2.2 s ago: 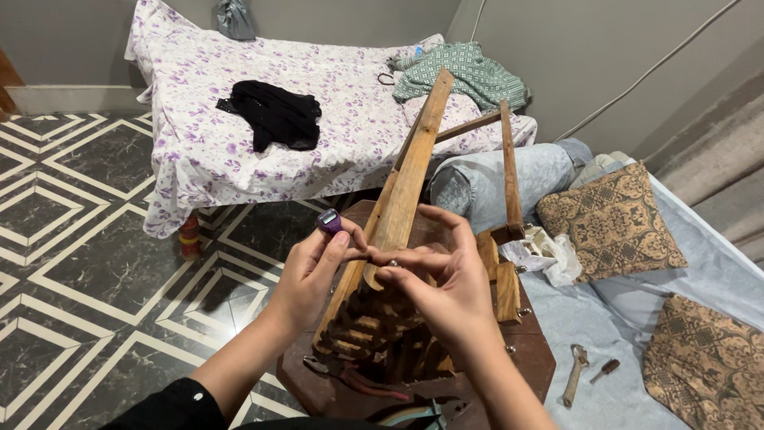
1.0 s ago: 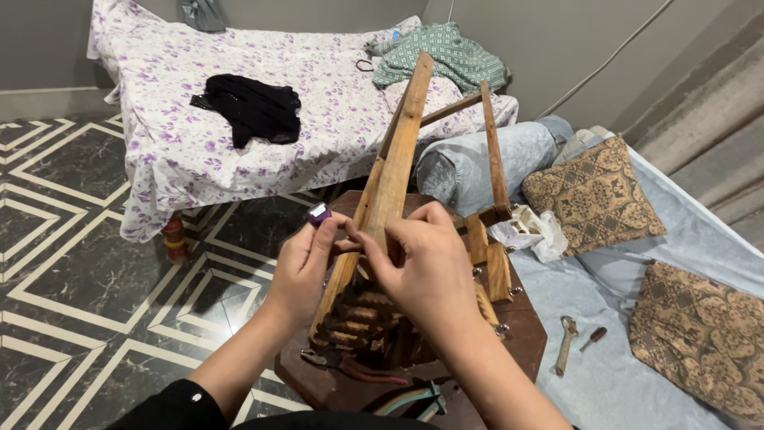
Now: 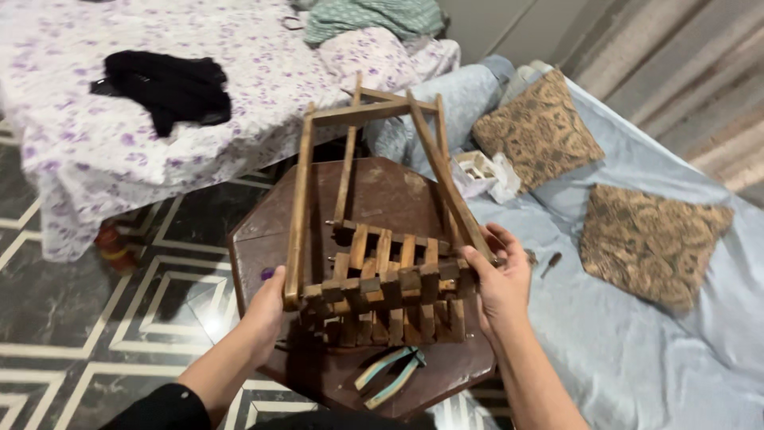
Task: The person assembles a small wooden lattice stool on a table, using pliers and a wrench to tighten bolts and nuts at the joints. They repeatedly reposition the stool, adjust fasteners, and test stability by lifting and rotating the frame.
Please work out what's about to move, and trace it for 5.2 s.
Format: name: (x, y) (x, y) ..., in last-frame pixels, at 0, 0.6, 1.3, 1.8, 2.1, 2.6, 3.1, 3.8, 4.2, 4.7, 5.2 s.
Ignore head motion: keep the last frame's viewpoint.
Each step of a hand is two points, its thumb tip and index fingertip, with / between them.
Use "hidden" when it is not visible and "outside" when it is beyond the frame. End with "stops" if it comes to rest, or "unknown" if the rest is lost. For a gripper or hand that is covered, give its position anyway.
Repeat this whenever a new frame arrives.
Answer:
red-handled pliers: (322, 348) (322, 348) (322, 348) (322, 348) (322, 348) (322, 348) (312, 368) (257, 381) (307, 356) (312, 346) (304, 355)
left hand: (281, 272)/(306, 284) (331, 267)/(324, 271) (310, 304)/(315, 296) (289, 332)/(320, 317) (259, 358)/(292, 347) (169, 423)/(197, 411) outside (236, 418)/(238, 386) (287, 365)/(300, 361) (297, 353)/(307, 355) (291, 327)/(315, 351)
right hand: (468, 250)/(489, 225) (540, 268)/(502, 253) (548, 328)/(531, 319) (550, 348)/(540, 344) (478, 398)/(469, 380) (354, 429)/(354, 407) (325, 390)/(333, 371) (271, 375)/(245, 404) (309, 328)/(281, 357) (308, 313)/(291, 349) (299, 317)/(291, 340)

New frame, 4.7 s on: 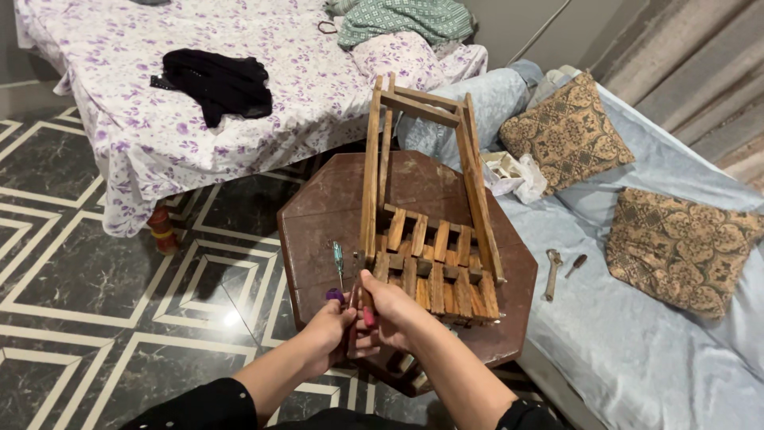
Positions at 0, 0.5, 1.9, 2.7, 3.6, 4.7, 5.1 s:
red-handled pliers: (361, 306) (352, 313) (343, 293) (310, 303) (310, 307) (305, 306) (300, 305)
teal and cream handled pliers: (413, 370) (413, 370) (462, 351) (585, 290) (600, 277) (583, 238) (575, 289)
left hand: (351, 308)/(360, 310) (351, 280)/(370, 304) (373, 274)/(349, 283) (354, 293)/(338, 315) (370, 292)/(347, 309) (357, 300)/(341, 314) (351, 301)/(337, 315)
right hand: (365, 270)/(349, 300) (357, 273)/(349, 294) (447, 378)/(468, 361) (588, 288)/(583, 308) (593, 272)/(592, 296) (573, 220)/(568, 253) (591, 311)/(568, 305)

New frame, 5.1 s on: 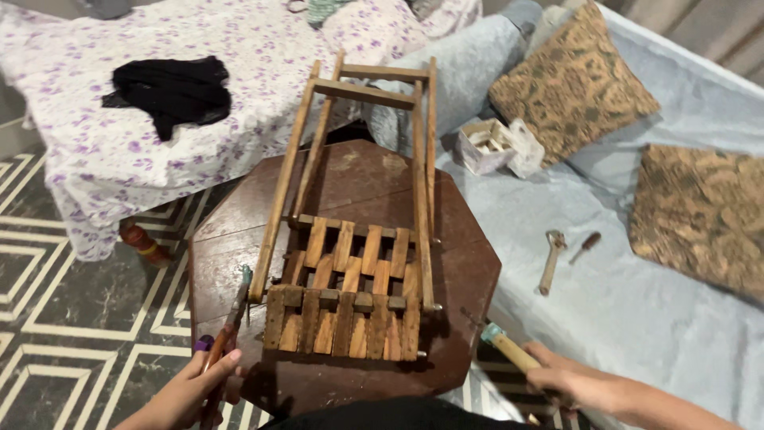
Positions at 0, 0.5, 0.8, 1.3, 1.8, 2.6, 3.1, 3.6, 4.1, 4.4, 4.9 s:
red-handled pliers: (223, 343) (221, 342) (209, 340) (210, 345) (212, 345) (214, 347) (215, 339) (216, 350) (237, 397) (265, 415) (334, 423)
teal and cream handled pliers: (501, 343) (505, 361) (508, 344) (487, 339) (477, 340) (482, 341) (514, 382) (505, 379) (495, 308) (476, 272) (466, 213)
left hand: (236, 354)/(233, 366) (232, 348)/(227, 342) (221, 345)/(220, 360) (224, 349)/(225, 350) (226, 346)/(225, 354) (231, 348)/(225, 346) (228, 344)/(227, 345) (227, 355)/(229, 370) (250, 402)/(245, 411) (284, 411)/(282, 426) (354, 429)/outside
right hand: (522, 374)/(508, 355) (524, 403)/(525, 357) (531, 391)/(525, 333) (508, 362)/(505, 330) (501, 382)/(494, 313) (509, 394)/(514, 333) (564, 355)/(523, 428) (574, 349)/(484, 409) (512, 279)/(492, 328) (483, 247)/(471, 292) (455, 185)/(445, 230)

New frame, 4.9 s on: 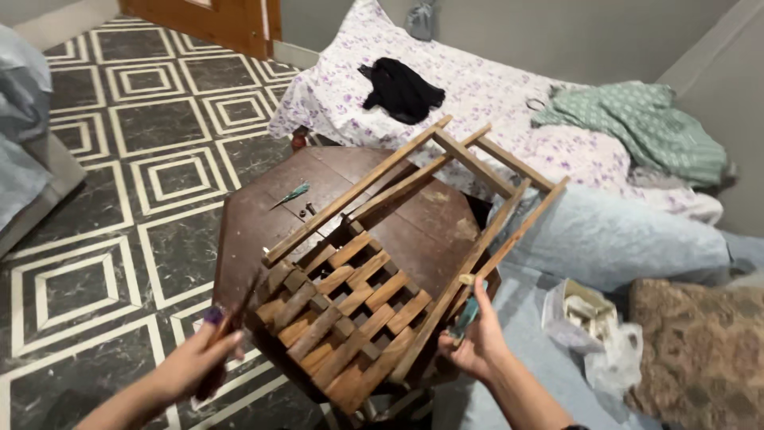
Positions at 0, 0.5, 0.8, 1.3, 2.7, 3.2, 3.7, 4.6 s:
wooden lattice folding stool: (388, 263) (388, 263) (388, 263) (369, 261) (382, 229) (408, 237) stops
red-handled pliers: (233, 325) (133, 286) (221, 195) (306, 208) (326, 234) (346, 242) (495, 317) (411, 301)
teal and cream handled pliers: (467, 308) (498, 311) (513, 270) (514, 238) (425, 135) (553, 262) (527, 328) (429, 288)
left hand: (234, 340)/(228, 350) (177, 296)/(163, 303) (240, 215)/(231, 215) (309, 233)/(292, 206) (344, 252)/(306, 243) (363, 255)/(327, 246) (542, 338)/(504, 340) (433, 297)/(432, 297)
right hand: (480, 276)/(439, 304) (526, 293)/(484, 331) (527, 262)/(503, 280) (492, 236)/(497, 246) (420, 147)/(423, 156) (544, 268)/(540, 269) (535, 310)/(487, 316) outside

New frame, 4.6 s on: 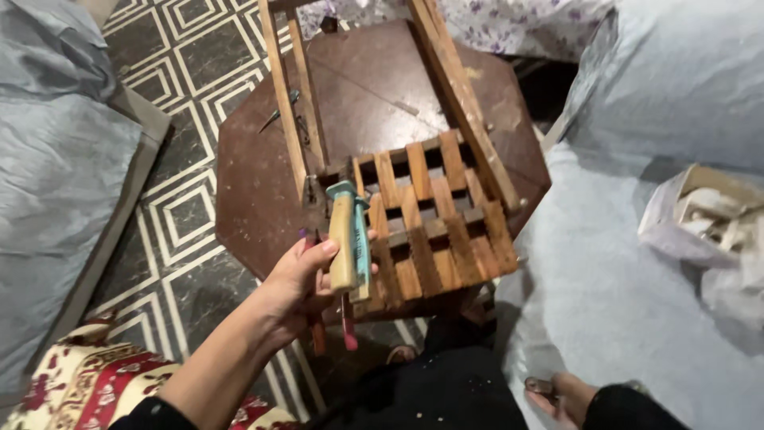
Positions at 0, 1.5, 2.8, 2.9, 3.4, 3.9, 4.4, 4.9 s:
red-handled pliers: (319, 245) (289, 215) (513, 185) (513, 180) (418, 168) (269, 223) (255, 264) (265, 270)
teal and cream handled pliers: (347, 227) (315, 194) (565, 174) (565, 168) (457, 149) (288, 188) (269, 240) (280, 251)
silver adjustable wrench: (541, 387) (396, 83) (418, 98) (418, 98) (418, 98) (406, 73) (435, 67) (414, 276)
left hand: (339, 240)/(366, 234) (334, 232)/(339, 230) (484, 226)/(485, 217) (484, 222)/(484, 211) (423, 208)/(413, 201) (297, 226)/(289, 239) (290, 270)/(276, 274) (302, 258)/(290, 262)
right hand: (551, 381)/(541, 387) (422, 106)/(422, 100) (678, 325)/(666, 329) (696, 275)/(684, 281) (611, 170)/(602, 170) (415, 101)/(429, 91) (434, 65)/(433, 72) (414, 258)/(414, 289)

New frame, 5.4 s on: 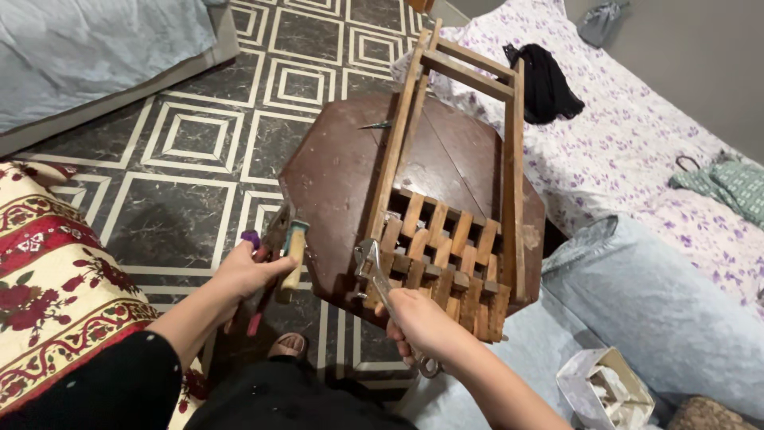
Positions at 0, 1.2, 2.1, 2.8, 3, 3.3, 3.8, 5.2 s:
red-handled pliers: (267, 257) (300, 168) (286, 129) (286, 129) (286, 129) (286, 129) (286, 129) (259, 165)
teal and cream handled pliers: (294, 247) (326, 167) (326, 167) (349, 162) (339, 161) (347, 136) (425, 228) (449, 275)
silver adjustable wrench: (392, 301) (388, 302) (311, 177) (195, 207) (194, 180) (230, 171) (298, 145) (303, 137)
left hand: (291, 261)/(273, 257) (308, 156)/(310, 159) (326, 210)/(327, 232) (204, 200)/(205, 210) (208, 181)/(205, 184) (233, 171)/(232, 171) (300, 145)/(296, 143) (271, 210)/(278, 200)
right hand: (396, 297)/(383, 318) (400, 305)/(379, 312) (315, 217)/(303, 216) (334, 196)/(350, 176) (325, 192)/(340, 186) (376, 133)/(358, 148) (449, 259)/(417, 264) (470, 308)/(441, 300)

